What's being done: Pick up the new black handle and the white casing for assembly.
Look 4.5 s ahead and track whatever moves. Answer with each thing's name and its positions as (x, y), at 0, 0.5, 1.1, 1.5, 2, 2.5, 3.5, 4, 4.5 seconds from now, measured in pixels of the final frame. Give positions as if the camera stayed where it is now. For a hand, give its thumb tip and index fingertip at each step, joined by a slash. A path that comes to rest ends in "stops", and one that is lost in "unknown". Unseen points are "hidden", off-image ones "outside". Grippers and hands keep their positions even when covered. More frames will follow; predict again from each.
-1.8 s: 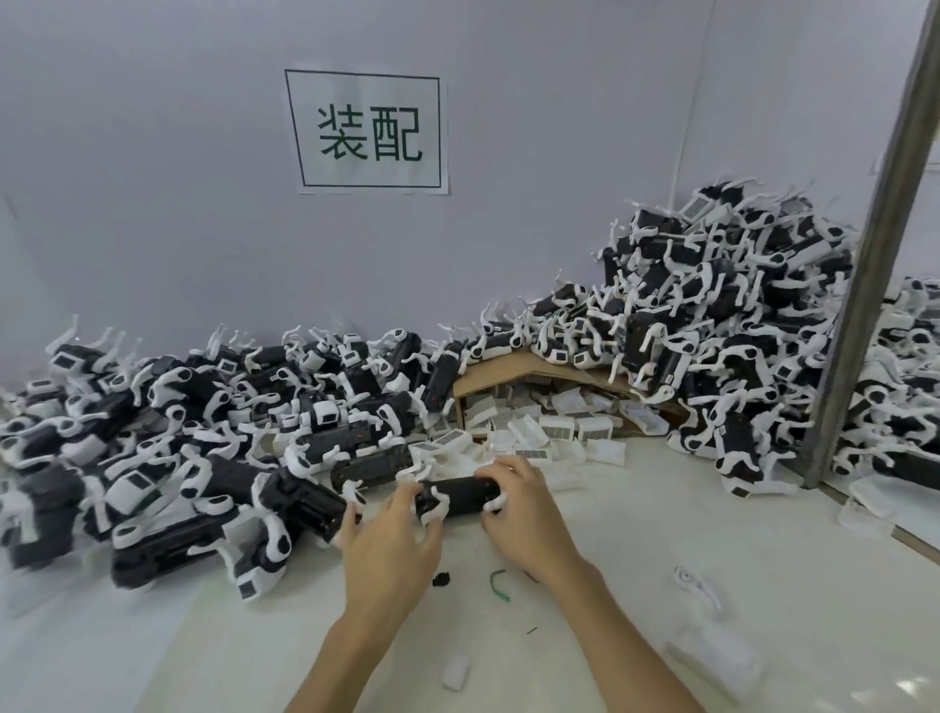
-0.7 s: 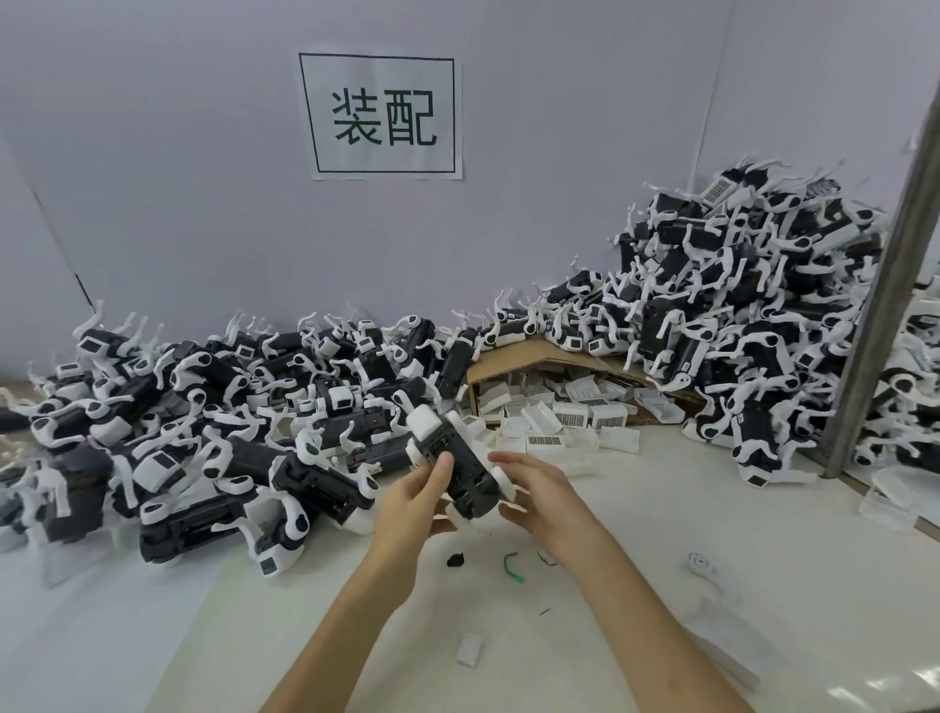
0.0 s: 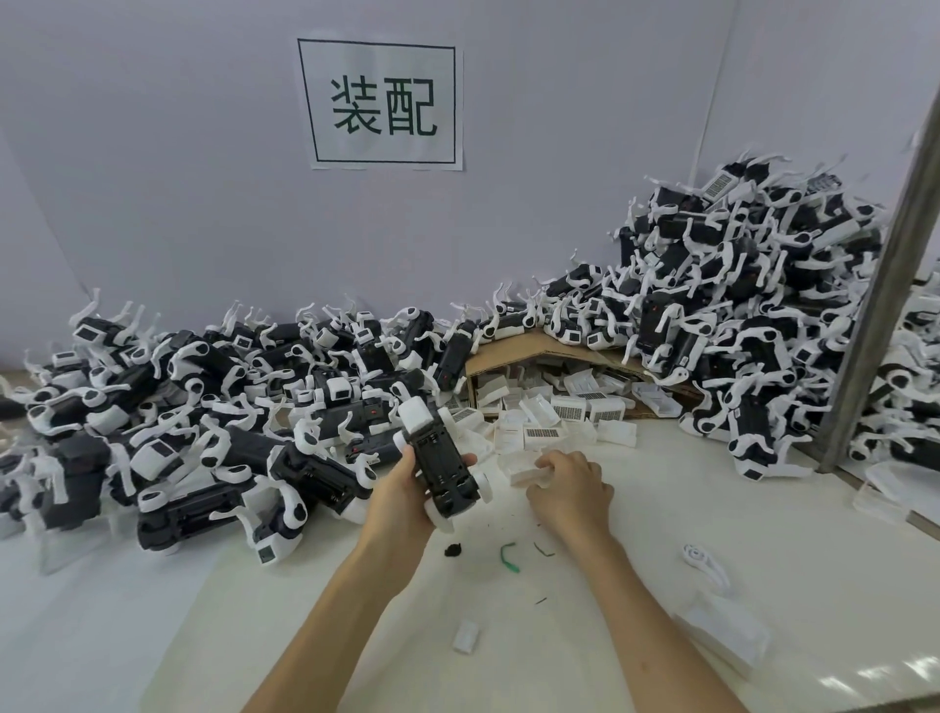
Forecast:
white casing with barcode label: (529, 476) (539, 462) (521, 457) (499, 444) (469, 445) (472, 443) (444, 464) stops
left hand: (408, 443)/(449, 439) (425, 443)/(443, 444) (398, 447)/(438, 446) (408, 444)/(444, 444) (423, 453)/(435, 433) (450, 458)/(462, 442) (451, 460)/(452, 449) (450, 458)/(463, 451) (451, 450)/(463, 454)
right hand: (540, 484)/(537, 458) (522, 456)/(523, 453) (502, 449)/(500, 456) (517, 426)/(504, 449) (479, 444)/(473, 452) (483, 430)/(467, 461) (451, 456)/(456, 467) (448, 464)/(442, 459) (451, 459)/(443, 474)

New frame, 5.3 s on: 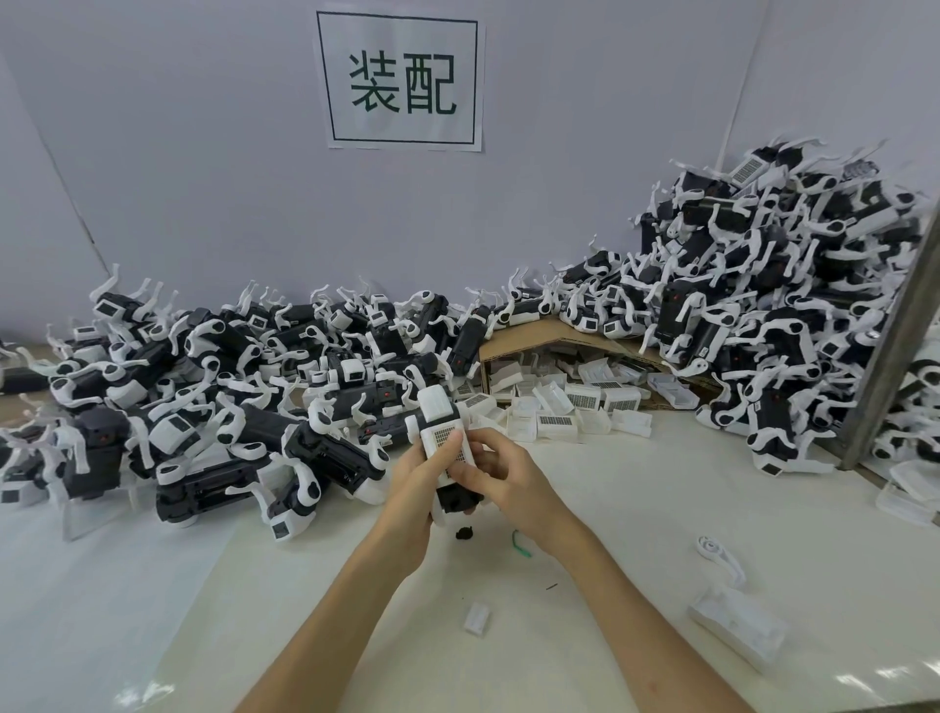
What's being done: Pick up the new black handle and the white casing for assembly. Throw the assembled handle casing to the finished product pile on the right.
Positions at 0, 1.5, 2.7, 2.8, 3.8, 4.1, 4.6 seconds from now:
black and white toy robot dog body: (446, 453) (465, 458) (477, 455) (477, 450) (734, 33) (862, 102) hidden
white casing with barcode label: (445, 445) (456, 477) (475, 468) (473, 462) (735, 31) hidden hidden
left hand: (463, 429)/(476, 436) (464, 477)/(471, 455) (498, 462)/(476, 437) (497, 456)/(488, 439) (393, 422)/(426, 428) (411, 437)/(420, 424) (358, 441)/(318, 411)
right hand: (449, 461)/(447, 436) (456, 468)/(463, 432) (492, 426)/(474, 420) (491, 423)/(477, 421) (723, 68)/(723, 90) (615, 220)/(608, 215) (500, 468)/(489, 459)

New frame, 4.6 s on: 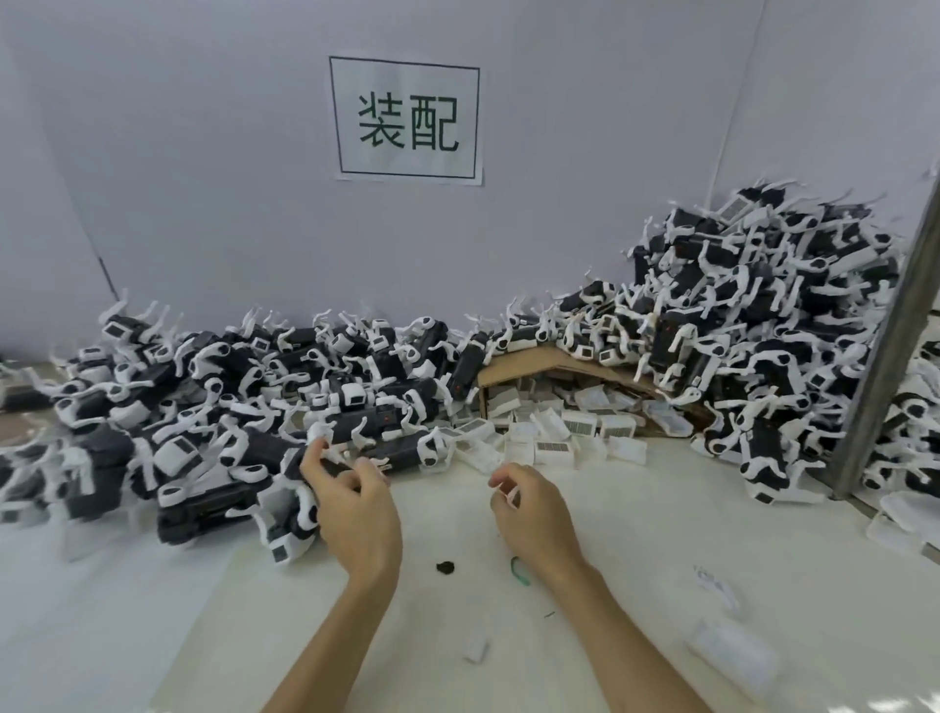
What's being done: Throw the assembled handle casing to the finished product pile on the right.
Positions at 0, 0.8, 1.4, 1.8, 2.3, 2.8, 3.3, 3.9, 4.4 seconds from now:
black and white toy robot dog body: (326, 473) (342, 471) (408, 483) (430, 460) (456, 439) (482, 484) (485, 485) (475, 467) (494, 453)
white casing with barcode label: (510, 492) (516, 486) (507, 485) (509, 461) (490, 478) (515, 481) (522, 476) (518, 461) (512, 464)
left hand: (361, 465)/(323, 434) (351, 460)/(314, 437) (420, 459)/(405, 438) (419, 443)/(400, 440) (431, 456)/(438, 462) (459, 481)/(464, 468) (467, 488)/(479, 485) (431, 454)/(424, 452) (460, 461)/(461, 444)
right hand: (499, 493)/(488, 484) (526, 483)/(516, 451) (514, 473)/(503, 442) (504, 472)/(503, 451) (506, 485)/(507, 437) (528, 487)/(527, 437) (529, 477)/(528, 446) (524, 466)/(524, 438) (508, 467)/(499, 446)

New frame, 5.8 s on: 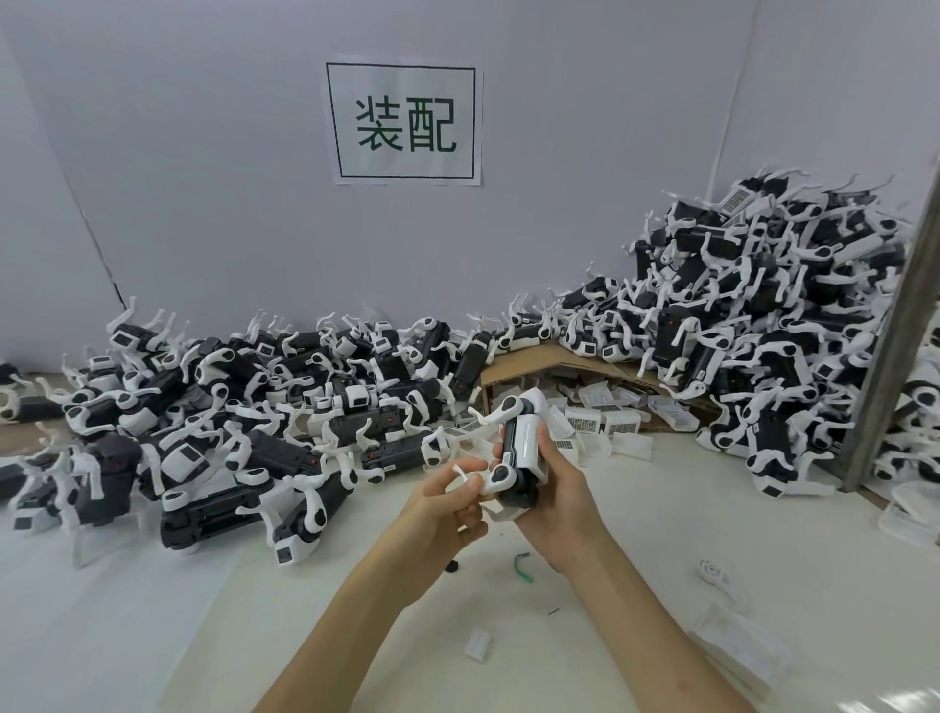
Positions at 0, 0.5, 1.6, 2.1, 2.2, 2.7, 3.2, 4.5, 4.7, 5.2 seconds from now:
black and white toy robot dog body: (514, 456) (501, 453) (455, 469) (434, 475) (437, 470) (450, 462) (460, 476) (476, 481) (471, 497) (470, 515)
white casing with barcode label: (527, 445) (509, 441) (461, 474) (437, 479) (440, 475) (448, 485) (462, 495) (479, 481) (472, 491) (472, 505)
left hand: (489, 481)/(496, 469) (468, 465)/(477, 447) (468, 461)/(478, 468) (447, 451)/(461, 454) (453, 455)/(463, 455) (457, 490)/(459, 465) (463, 505)/(458, 489) (476, 472)/(442, 437) (423, 446)/(427, 446) (366, 455)/(400, 458)
right hand: (532, 424)/(495, 437) (512, 439)/(477, 432) (453, 476)/(459, 451) (445, 480)/(443, 458) (450, 472)/(442, 459) (464, 482)/(480, 424) (488, 458)/(470, 455) (498, 449)/(484, 456) (501, 453)/(496, 471) (497, 464)/(487, 464)

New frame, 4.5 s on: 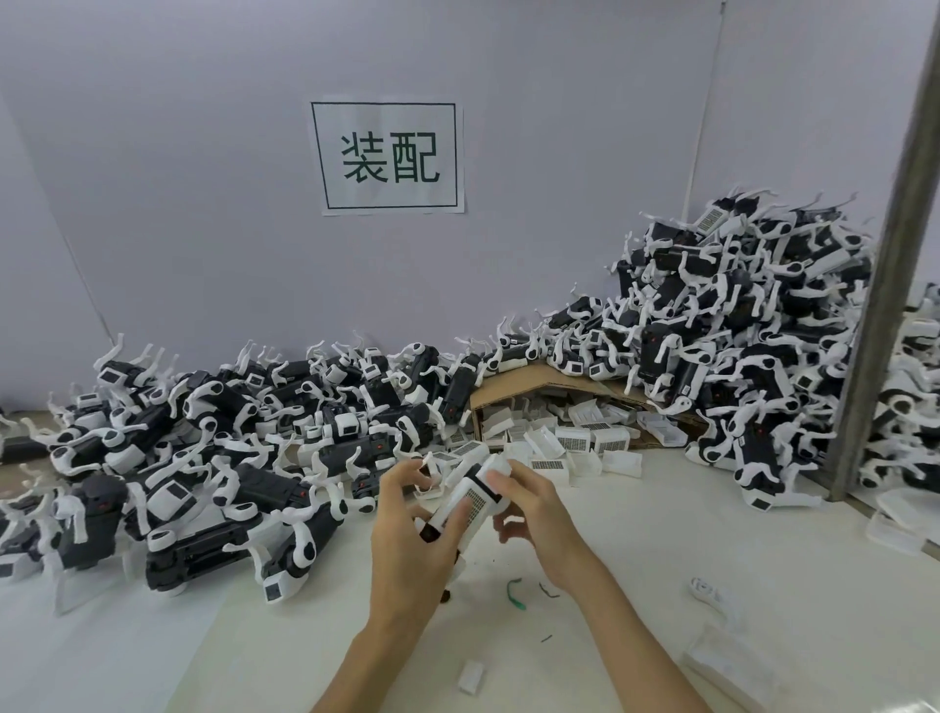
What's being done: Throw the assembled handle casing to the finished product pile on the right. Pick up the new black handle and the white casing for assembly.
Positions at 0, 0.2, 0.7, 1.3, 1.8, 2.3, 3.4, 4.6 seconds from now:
black and white toy robot dog body: (464, 507) (460, 524) (460, 542) (743, 165) (806, 189) hidden hidden hidden
white casing with barcode label: (467, 507) (460, 518) (460, 532) hidden hidden hidden hidden hidden
black and white toy robot dog body: (301, 547) (301, 547) (301, 547) (301, 547) (301, 547) (286, 548) (413, 480) (436, 477)
black and white toy robot dog body: (383, 483) (383, 483) (383, 483) (383, 483) (383, 483) (383, 483) hidden (454, 546)
left hand: (464, 498)/(428, 464) (410, 475)/(413, 474) (354, 485)/(388, 487) (332, 497)/(370, 495) (300, 497)/(352, 495) (296, 520)/(341, 515) (405, 504)/(392, 539) (423, 505)/(419, 529)
right hand: (485, 474)/(471, 482) (487, 478)/(483, 496) (484, 489)/(475, 489) (602, 186)/(606, 158) (458, 516)/(446, 500) (456, 533)/(439, 536) (463, 477)/(460, 490) (488, 453)/(448, 463)

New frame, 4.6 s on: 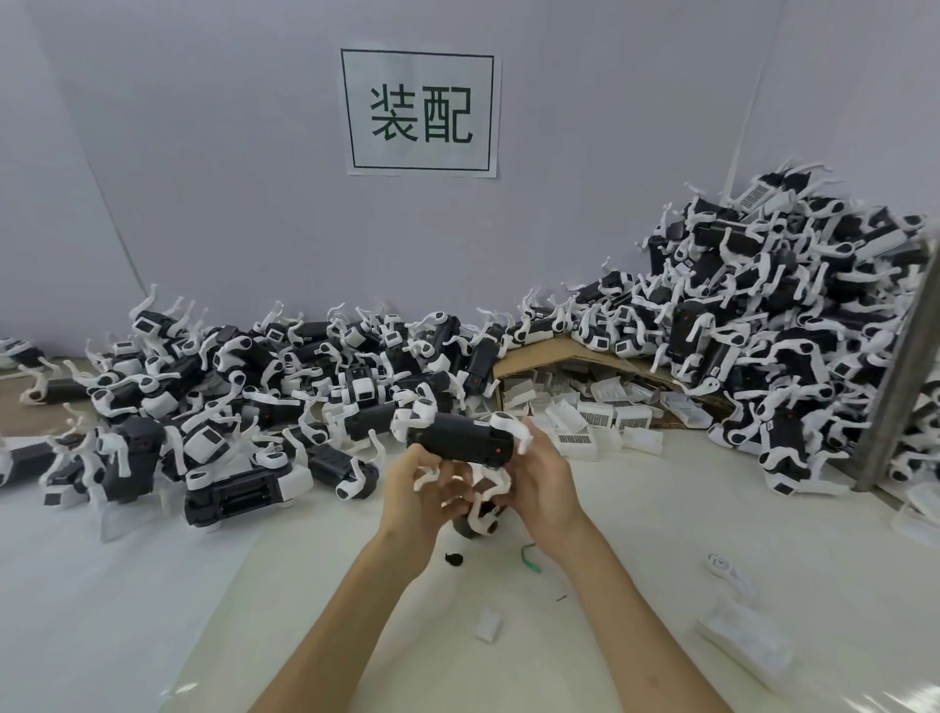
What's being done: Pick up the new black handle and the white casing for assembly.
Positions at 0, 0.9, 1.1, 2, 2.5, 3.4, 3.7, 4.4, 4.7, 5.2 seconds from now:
black and white toy robot dog body: (463, 438) (481, 485) (477, 478) (476, 453) (416, 463) (437, 445) (460, 443) (468, 447) stops
black and white toy robot dog body: (479, 504) (451, 434) (451, 434) (451, 434) (451, 434) (451, 434) hidden hidden hidden hidden
white casing with barcode label: hidden hidden hidden (506, 440) (506, 440) (500, 447) (491, 443) (492, 444) (493, 446) (477, 445)
left hand: (448, 464)/(444, 486) (423, 451)/(424, 452) (488, 476)/(457, 443) (444, 436)/(458, 453) (404, 442)/(407, 441) (436, 433)/(429, 429) (464, 439)/(451, 428) (471, 439)/(456, 431) (482, 447)/(463, 440) (471, 446)/(476, 440)
right hand: (514, 419)/(474, 426) (522, 458)/(517, 439) (506, 472)/(508, 452) (483, 453)/(465, 461) (483, 490)/(481, 459) (507, 451)/(507, 432) (501, 450)/(491, 433) (502, 442)/(487, 450) (499, 443)/(486, 452) (485, 442)/(467, 451)

